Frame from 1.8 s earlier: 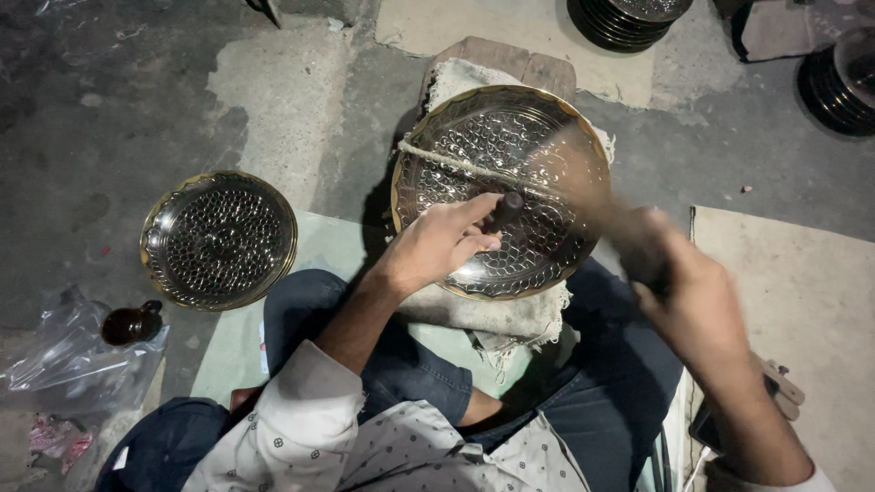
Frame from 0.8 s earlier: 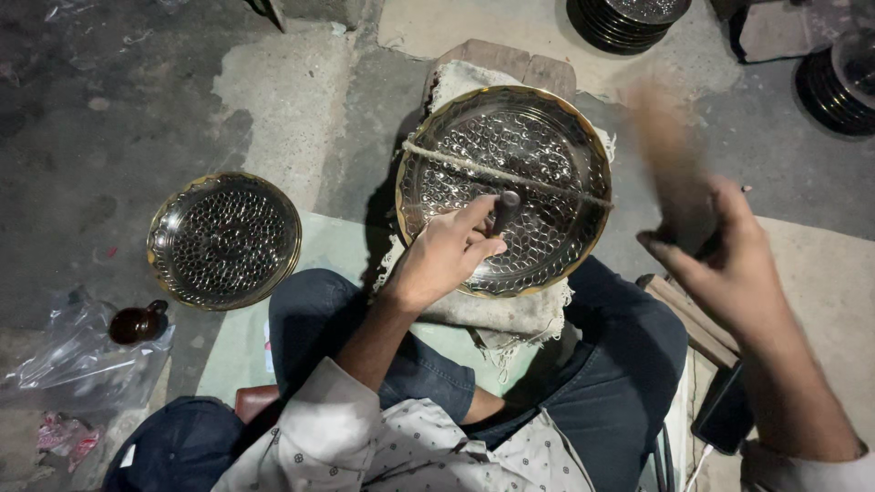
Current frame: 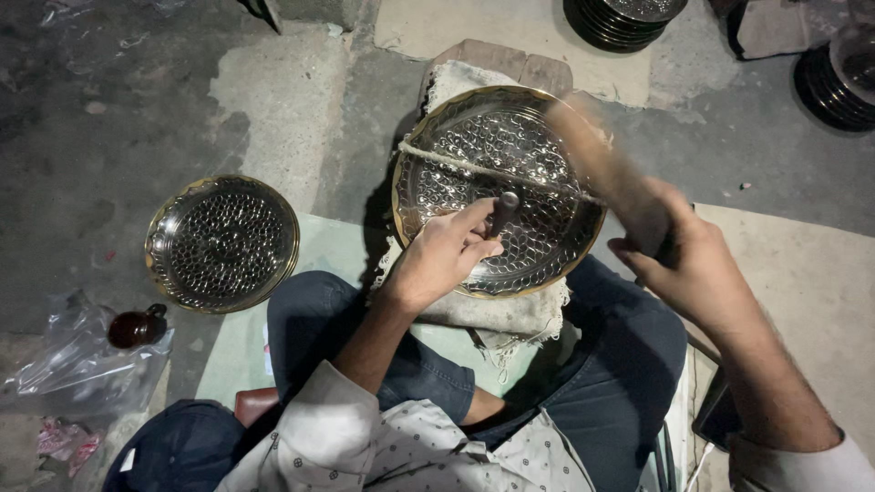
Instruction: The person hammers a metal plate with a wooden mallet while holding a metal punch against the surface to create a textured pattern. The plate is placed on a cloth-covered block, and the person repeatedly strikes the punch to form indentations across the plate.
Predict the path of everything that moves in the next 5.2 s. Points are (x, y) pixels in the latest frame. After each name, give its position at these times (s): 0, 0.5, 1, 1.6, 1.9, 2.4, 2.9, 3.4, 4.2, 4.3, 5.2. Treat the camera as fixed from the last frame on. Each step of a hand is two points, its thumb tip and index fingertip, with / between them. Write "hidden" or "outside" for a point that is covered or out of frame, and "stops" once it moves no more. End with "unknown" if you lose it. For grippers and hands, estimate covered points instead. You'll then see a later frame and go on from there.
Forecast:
wooden mallet stick: (633, 202) (621, 226) (628, 232) (651, 229) (657, 217) (633, 191) (631, 166) (628, 190) (654, 158) (692, 111) (656, 365)
dark metal punch: (502, 213) (502, 215) (499, 218) (478, 202) (491, 219) (490, 216) (492, 217) (492, 217) (495, 217) (495, 216) (396, 183)
left hand: (500, 248)/(501, 208) (499, 248)/(499, 206) (502, 246)/(499, 206) (497, 231)/(480, 208) (496, 250)/(486, 214) (498, 247)/(488, 209) (498, 248)/(491, 214) (498, 248)/(490, 211) (500, 246)/(493, 204) (500, 244)/(491, 203) (396, 182)/(399, 147)
right hand: (621, 255)/(633, 185) (624, 260)/(637, 191) (633, 266)/(642, 198) (654, 247)/(650, 202) (652, 233)/(650, 178) (631, 218)/(628, 157) (629, 223)/(626, 165) (630, 223)/(631, 163) (649, 197)/(657, 136) (643, 201)/(655, 139) (625, 397)/(638, 366)

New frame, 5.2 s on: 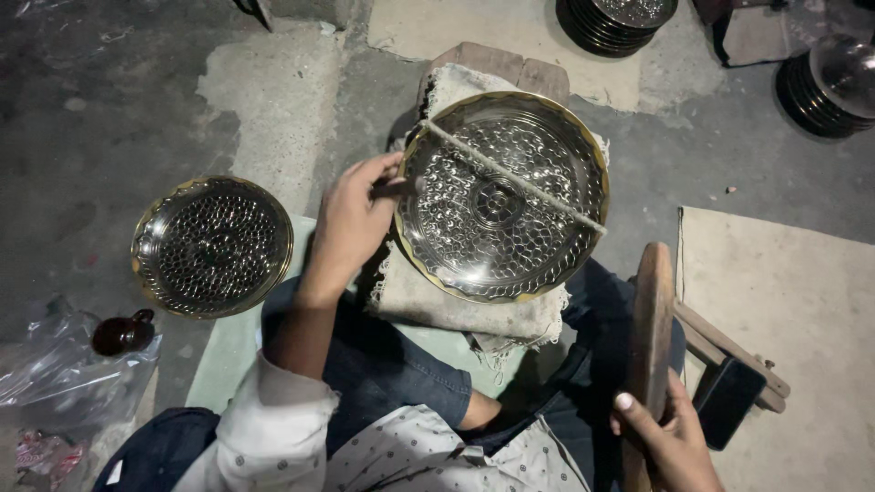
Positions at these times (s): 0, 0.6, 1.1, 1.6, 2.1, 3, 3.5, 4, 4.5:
wooden mallet stick: (648, 366) (645, 359) (643, 310) (647, 203) (629, 212) (651, 232) (661, 231) (631, 223) (636, 197)
dark metal punch: (394, 187) (460, 185) (518, 203) (520, 200) (524, 201) (526, 200) (520, 195) (501, 199) (497, 199)
left hand: (394, 186)/(396, 151) (475, 225)/(469, 193) (508, 229)/(519, 185) (508, 226)/(514, 194) (510, 227)/(517, 191) (512, 227)/(519, 196) (514, 222)/(524, 181) (500, 228)/(498, 177) (500, 226)/(490, 201)
right hand: (618, 398)/(630, 367) (600, 398)/(632, 355) (618, 354)/(664, 304) (637, 273)/(673, 191) (631, 267)/(658, 194) (647, 284)/(677, 212) (662, 282)/(685, 217) (643, 272)/(659, 215) (630, 244)/(661, 176)

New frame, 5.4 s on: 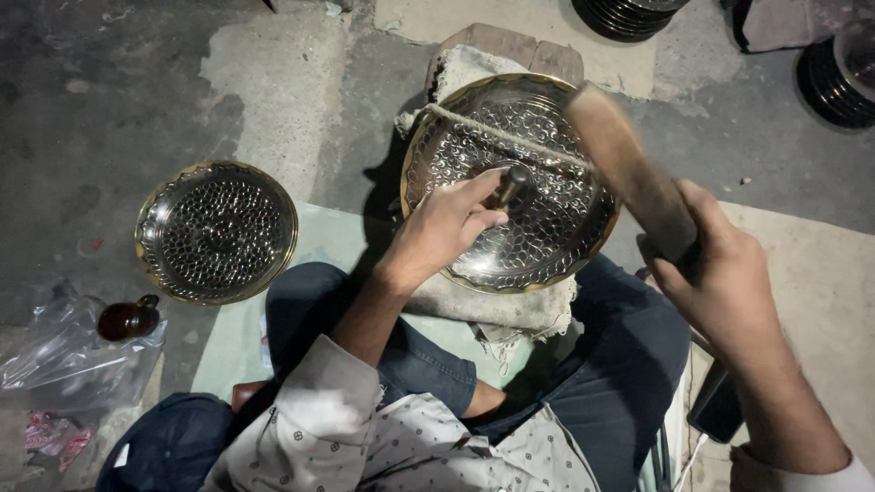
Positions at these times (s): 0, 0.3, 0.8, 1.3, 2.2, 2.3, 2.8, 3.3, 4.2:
wooden mallet stick: (649, 198) (665, 211) (638, 226) (644, 188) (630, 199) (627, 180) (657, 193) (683, 262) (677, 261)
dark metal punch: (507, 189) (506, 189) (485, 188) (489, 193) (492, 195) (493, 193) (494, 193) (502, 177) (555, 213)
left hand: (507, 217)/(503, 190) (505, 216)/(508, 172) (490, 217)/(476, 165) (495, 216)/(482, 180) (495, 219)/(490, 184) (494, 220)/(490, 180) (496, 218)/(495, 168) (507, 214)/(511, 158) (534, 240)/(563, 198)
right hand: (650, 253)/(677, 177) (692, 245)/(690, 190) (640, 262)/(656, 201) (663, 208)/(660, 153) (655, 220)/(640, 167) (632, 231)/(648, 160) (679, 219)/(669, 168) (658, 313)/(690, 246) (646, 317)/(690, 253)

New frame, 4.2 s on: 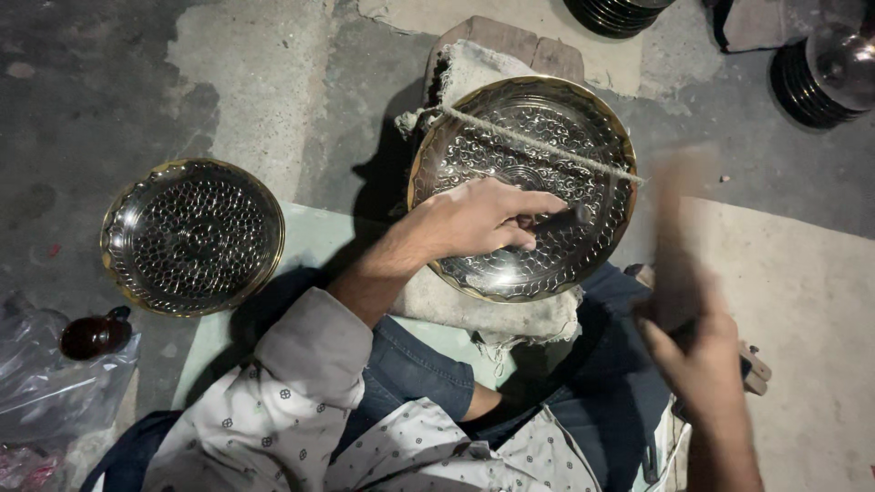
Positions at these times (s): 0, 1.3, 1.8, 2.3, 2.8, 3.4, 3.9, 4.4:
wooden mallet stick: (677, 267) (649, 287) (645, 285) (671, 306) (654, 313) (659, 319) (720, 334) (660, 332)
dark metal punch: (558, 219) (556, 224) (554, 225) (565, 225) (578, 247) stops
left hand: (536, 247)/(566, 204) (529, 250)/(561, 212) (528, 249)/(558, 210) (545, 253)/(581, 212) (547, 262)/(587, 232) stops
right hand: (645, 321)/(689, 259) (643, 344)/(678, 284) (657, 353)/(685, 285) (649, 356)/(688, 296) (633, 363)/(675, 311) (629, 366)/(676, 317) (635, 356)/(701, 332) (633, 374)/(679, 327)

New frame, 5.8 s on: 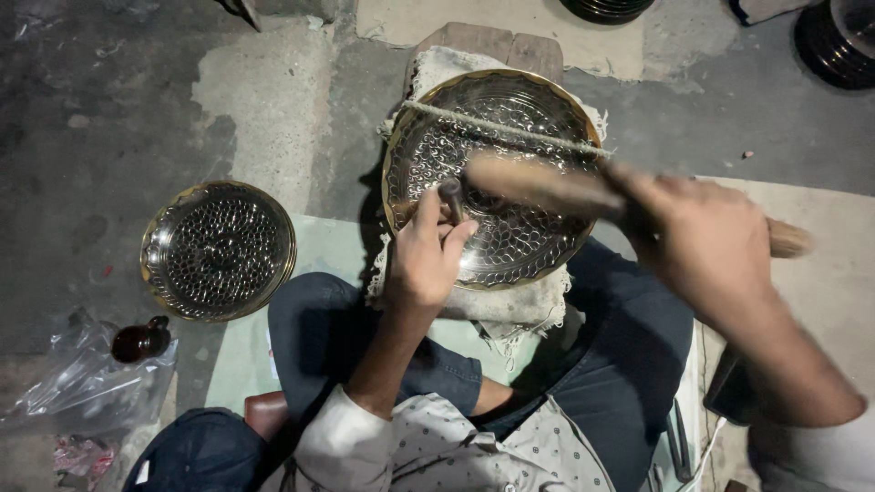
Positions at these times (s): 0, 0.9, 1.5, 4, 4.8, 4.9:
wooden mallet stick: (629, 205) (573, 153) (585, 161) (674, 305) (696, 337) (676, 350)
dark metal punch: (453, 201) (451, 199) (456, 199) hidden (380, 168) (407, 196)
right hand: (626, 226)/(617, 168) (598, 198)/(583, 124) (618, 190)/(590, 125) (655, 349)/(688, 314) (653, 374)/(678, 345) (644, 389)/(676, 351)

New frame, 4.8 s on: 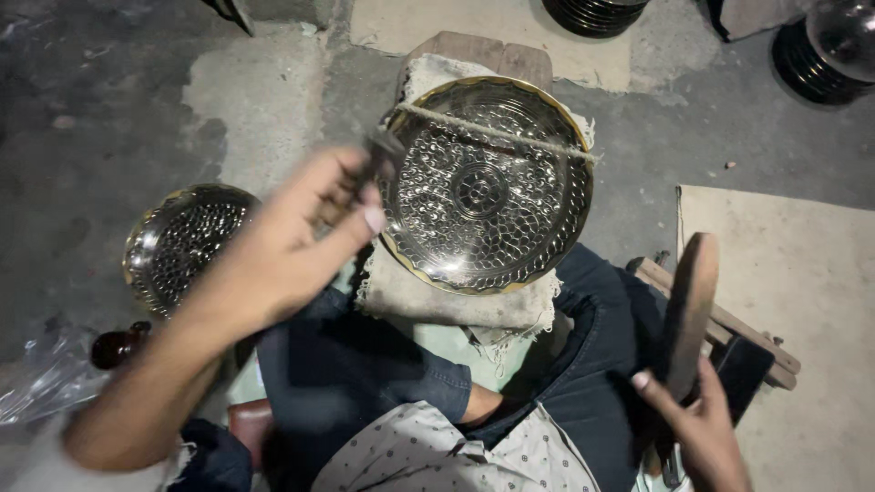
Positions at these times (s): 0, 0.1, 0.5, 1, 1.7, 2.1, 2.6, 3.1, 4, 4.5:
wooden mallet stick: (684, 342) (665, 355) (635, 372) (633, 323) (643, 273) (638, 279) (650, 292) (644, 299) (719, 301) (632, 277)
dark metal punch: (372, 171) (399, 200) (501, 208) (525, 229) (531, 227) (532, 230) (533, 231) (532, 230) (536, 226) (540, 224)
left hand: (385, 220)/(391, 171) (408, 232)/(409, 195) (494, 248)/(501, 202) (500, 255)/(529, 213) (505, 254)/(533, 216) (503, 255)/(534, 219) (503, 254)/(536, 222) (504, 254)/(534, 220) (513, 248)/(541, 212) (518, 247)/(547, 213)
right hand: (642, 379)/(666, 350) (633, 394)/(665, 356) (596, 414)/(607, 387) (607, 367)/(654, 328) (612, 337)/(649, 266) (616, 342)/(648, 274) (616, 344)/(660, 286) (624, 348)/(661, 299) (626, 340)/(681, 295) (614, 336)/(659, 272)

